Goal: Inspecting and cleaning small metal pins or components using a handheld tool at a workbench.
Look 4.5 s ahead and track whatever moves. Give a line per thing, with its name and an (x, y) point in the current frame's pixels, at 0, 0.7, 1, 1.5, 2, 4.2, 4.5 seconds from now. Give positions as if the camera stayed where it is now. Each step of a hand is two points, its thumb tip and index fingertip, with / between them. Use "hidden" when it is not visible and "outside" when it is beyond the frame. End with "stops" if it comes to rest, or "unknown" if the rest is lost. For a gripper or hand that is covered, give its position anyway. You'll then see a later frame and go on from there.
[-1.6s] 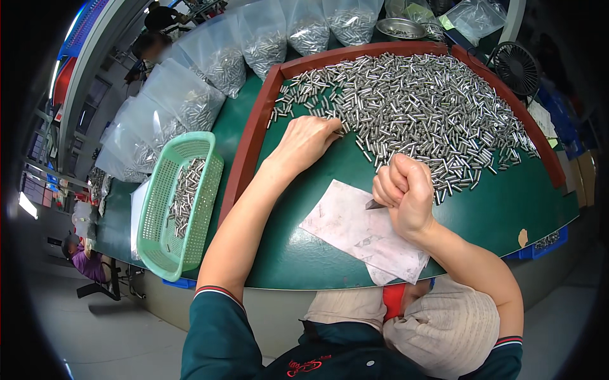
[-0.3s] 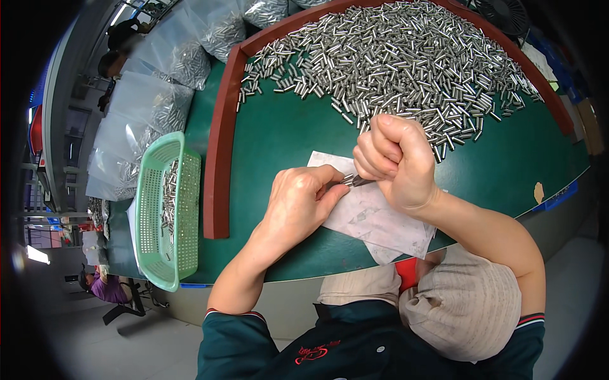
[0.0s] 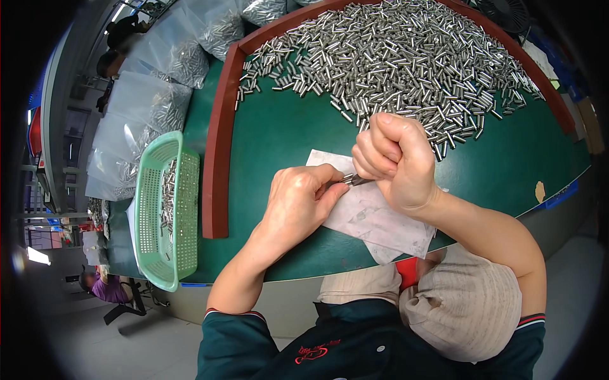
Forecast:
small bunch of metal pins: (347, 179) (347, 180) (348, 180) (348, 180) (348, 180) (305, 153) (288, 136)
left hand: (339, 189)/(334, 181) (341, 188)/(334, 182) (341, 189)/(334, 186) (340, 189)/(333, 184) (340, 189)/(335, 185) (296, 135)/(322, 141) (279, 109)/(294, 127)

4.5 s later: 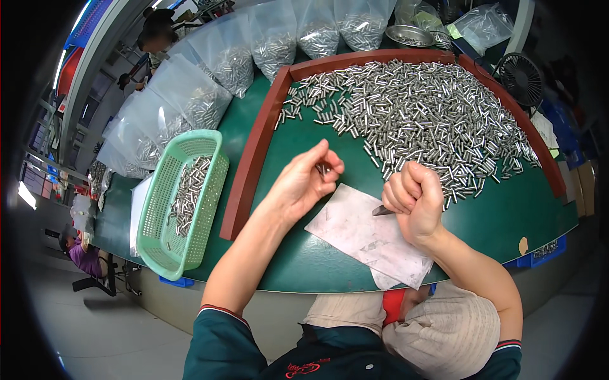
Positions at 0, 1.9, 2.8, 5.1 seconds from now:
small bunch of metal pins: (324, 168) (356, 178) (360, 218) (360, 222)
left hand: (322, 143)/(331, 162) (350, 186)/(352, 179) (356, 226)/(352, 219) (354, 228)/(348, 222)

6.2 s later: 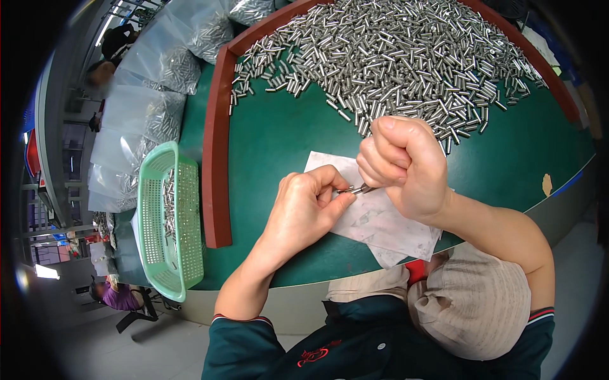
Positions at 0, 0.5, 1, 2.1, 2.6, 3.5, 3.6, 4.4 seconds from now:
small bunch of metal pins: (349, 190) (349, 190) (349, 190) (353, 185) (320, 162) hidden hidden (348, 181)

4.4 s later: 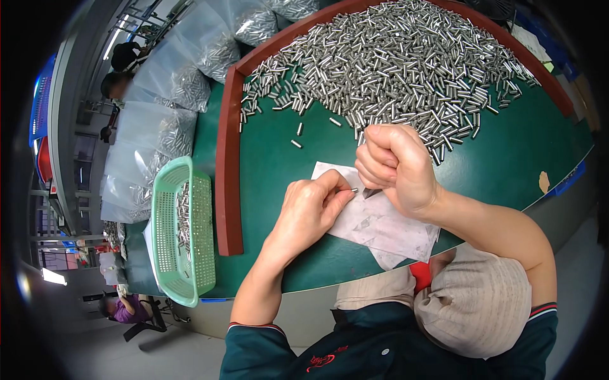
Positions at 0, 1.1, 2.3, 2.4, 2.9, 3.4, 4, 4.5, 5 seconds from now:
small bunch of metal pins: (350, 191) (309, 185) (302, 178) (303, 177) (304, 171) (304, 164) (267, 162) hidden hidden
left hand: (346, 194)/(339, 192) (306, 156)/(322, 164) (323, 174)/(325, 171) (323, 175)/(327, 172) (298, 151)/(326, 166) (314, 159)/(324, 166) (257, 139)/(277, 152) (304, 142)/(298, 139) (292, 147)/(301, 144)

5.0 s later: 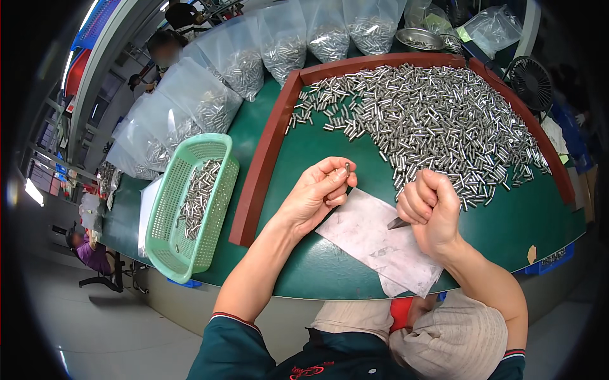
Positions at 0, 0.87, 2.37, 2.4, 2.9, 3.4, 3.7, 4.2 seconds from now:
small bunch of metal pins: hidden (336, 190) (358, 177) (360, 185) (376, 225) stops
left hand: (342, 168)/(350, 168) (341, 170)/(349, 173) (352, 183)/(349, 180) (356, 190)/(352, 187) (367, 228)/(361, 225) unknown

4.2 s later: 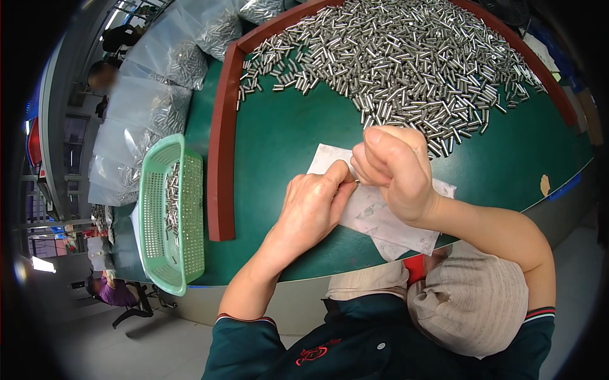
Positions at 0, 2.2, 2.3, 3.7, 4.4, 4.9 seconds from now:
small bunch of metal pins: (357, 180) (328, 122) (333, 125) (342, 183) (331, 156) (284, 163)
left hand: (349, 184)/(340, 183) (324, 131)/(315, 130) (326, 132)/(319, 131) (347, 183)/(339, 182) (322, 150)/(335, 149) (280, 126)/(290, 152)
right hand: (372, 137)/(388, 171) (381, 111)/(406, 149) (382, 112)/(407, 149) (390, 113)/(407, 159) (389, 117)/(409, 159) (388, 114)/(409, 153)

